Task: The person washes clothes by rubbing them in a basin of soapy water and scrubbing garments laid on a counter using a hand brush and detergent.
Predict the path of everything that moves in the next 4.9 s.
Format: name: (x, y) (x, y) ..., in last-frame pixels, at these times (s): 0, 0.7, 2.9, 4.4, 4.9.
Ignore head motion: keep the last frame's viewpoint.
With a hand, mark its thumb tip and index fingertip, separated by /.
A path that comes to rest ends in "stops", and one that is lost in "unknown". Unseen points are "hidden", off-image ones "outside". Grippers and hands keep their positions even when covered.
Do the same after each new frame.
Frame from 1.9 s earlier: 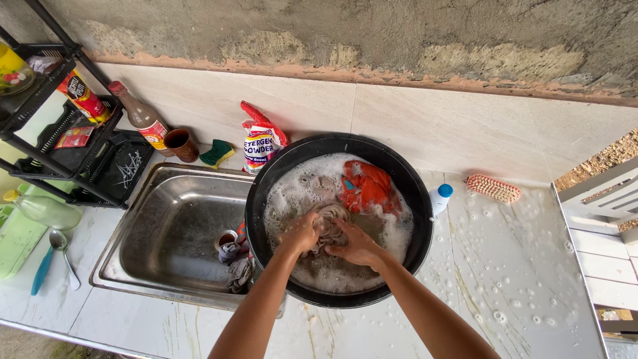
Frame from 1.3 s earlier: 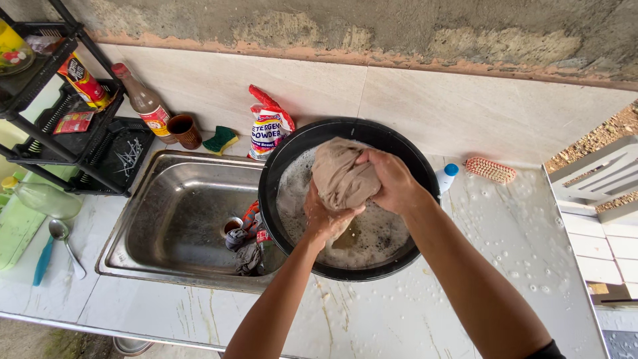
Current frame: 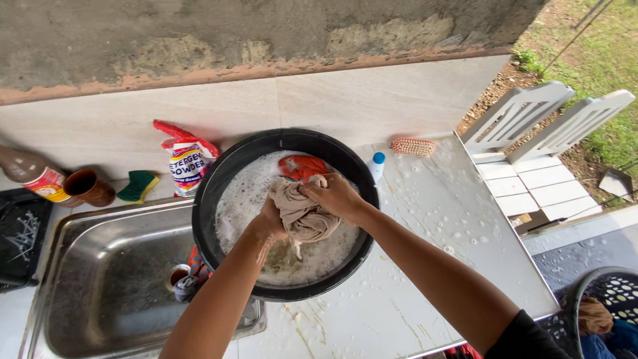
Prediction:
beige shirt: (304, 209) (457, 215) (562, 68) (436, 201) (463, 197)
orange scrub brush: (413, 147) (413, 147) (413, 147) (461, 188) (482, 230)
left hand: (294, 185)/(309, 182) (404, 210)/(393, 205) outside (410, 283)/(387, 267) (408, 239)/(402, 233)
right hand: (300, 184)/(301, 193) (505, 158)/(505, 148) outside (457, 201)/(470, 179) (476, 242)/(495, 220)

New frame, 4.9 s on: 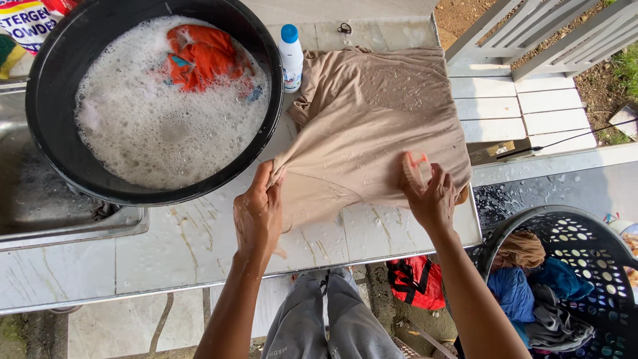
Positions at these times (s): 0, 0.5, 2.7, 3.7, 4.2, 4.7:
beige shirt: (371, 130) (358, 143) (359, 138) (361, 144) (366, 145) (361, 137)
orange scrub brush: (416, 173) (372, 185) (263, 223) (369, 182) (426, 157) (433, 122)
left hand: (283, 177)/(278, 168) (268, 230)/(262, 232) (232, 236)/(227, 242) (227, 231)/(225, 236) (229, 234)/(221, 237) (226, 236)/(219, 238)
right hand: (405, 185)/(434, 162) (364, 199)/(394, 164) (263, 252)/(255, 233) (365, 191)/(366, 181) (397, 167)/(403, 154) (407, 144)/(407, 134)

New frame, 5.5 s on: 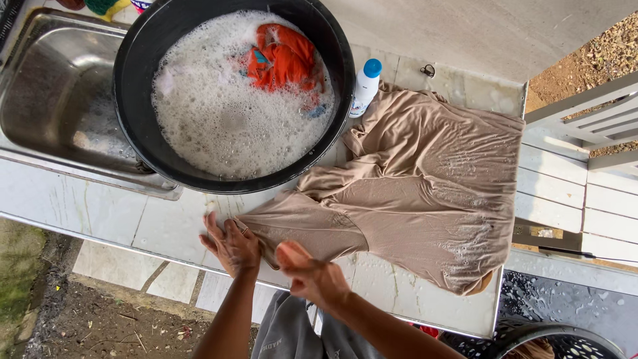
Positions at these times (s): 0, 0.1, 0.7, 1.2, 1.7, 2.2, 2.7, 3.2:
beige shirt: (414, 189) (411, 197) (397, 191) (407, 187) (421, 193) (409, 189) (408, 203) (412, 198)
orange scrub brush: (293, 258) (317, 244) (398, 244) (491, 292) (473, 274) (411, 211) (338, 201) (330, 253)
left hand: (242, 231)/(233, 229) (241, 230)/(232, 228) (242, 231)/(230, 230) (342, 187)/(319, 172) (321, 236)/(316, 235) (314, 262)/(309, 259) (313, 264)/(303, 276) (316, 264)/(306, 275)
right hand: (297, 280)/(286, 271) (322, 262)/(314, 257) (385, 261)/(390, 250) (468, 288)/(491, 281) (456, 265)/(489, 253) (398, 229)/(401, 200) (348, 215)/(333, 207) (348, 255)/(325, 244)

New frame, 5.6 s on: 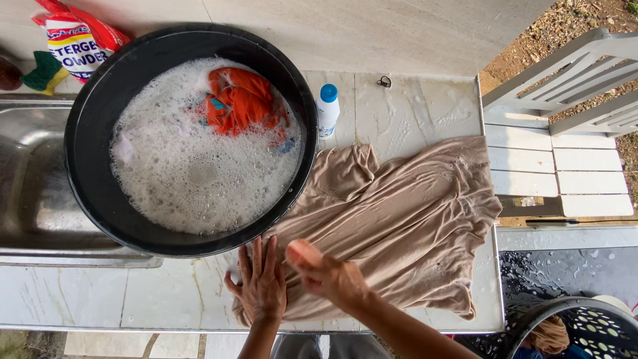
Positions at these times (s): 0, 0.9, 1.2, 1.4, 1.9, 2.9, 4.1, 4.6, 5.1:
beige shirt: (389, 229) (360, 239) (354, 240) (364, 220) (374, 223) (364, 227) (364, 234) (368, 255) (372, 254)
orange scrub brush: (303, 257) (368, 100) stops
white bottle with blue cap: (327, 112) (333, 106) (392, 189) (369, 255) (353, 260) (414, 345) (398, 275) (350, 104) (324, 107)
left hand: (278, 271)/(269, 241) (273, 270)/(268, 244) (272, 267)/(267, 241) (272, 266)/(269, 240) (271, 263)/(269, 239) (272, 259)/(269, 235) (338, 232)/(333, 214) (375, 279)/(378, 270) (351, 187)/(329, 194)
right hand: (328, 259)/(315, 246) (311, 125)/(328, 108) (401, 168)/(382, 177) (378, 231)/(359, 241) (357, 246)/(346, 252) (416, 334)/(403, 335) (394, 273)/(388, 269) (338, 123)/(352, 99) (379, 122)/(383, 102)

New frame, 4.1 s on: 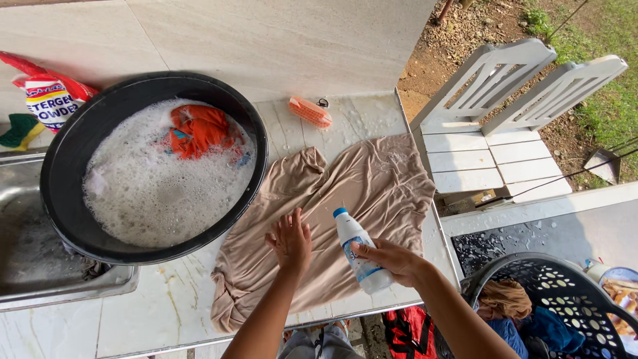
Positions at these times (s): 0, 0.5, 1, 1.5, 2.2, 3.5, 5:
beige shirt: (329, 224) (332, 240) (339, 242) (332, 241) (336, 237) (326, 232) (356, 218)
orange scrub brush: (310, 112) (310, 112) (310, 112) (310, 112) (288, 181) (302, 187) (439, 242)
white bottle with blue cap: (361, 251) (298, 113) (275, 118) stops
left hand: (306, 227)/(299, 211) (342, 260)/(343, 251) (312, 186)/(294, 196) (292, 194)/(277, 176) (290, 249)/(260, 241) (286, 255)/(257, 242) (368, 162)/(363, 175)
right hand: (354, 246)/(354, 251) (290, 131)/(300, 111) (327, 128)/(328, 111) (349, 137)/(348, 133) (304, 207)/(287, 183) (317, 212)/(302, 198) (431, 240)/(445, 232)

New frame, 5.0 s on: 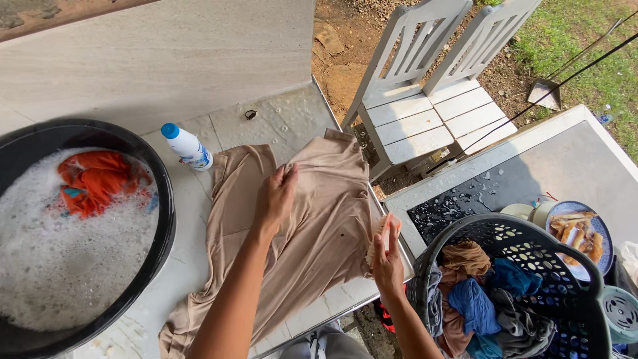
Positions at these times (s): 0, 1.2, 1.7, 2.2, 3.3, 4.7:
beige shirt: (294, 234) (261, 264) (257, 269) (263, 269) (289, 175) (257, 110)
orange scrub brush: (384, 237) (351, 206) (303, 182) (326, 164) (521, 43) (367, 30)
left hand: (293, 174)/(293, 187) (186, 314)/(195, 332) (186, 316)/(193, 330) (188, 317)/(195, 333) (187, 164)/(179, 146) (216, 200)/(203, 194)
right hand: (377, 235)/(393, 222) (332, 231)/(333, 215) (282, 210)/(280, 194) (317, 183)/(322, 156) (526, 23)/(514, 12) (356, 50)/(338, 39)

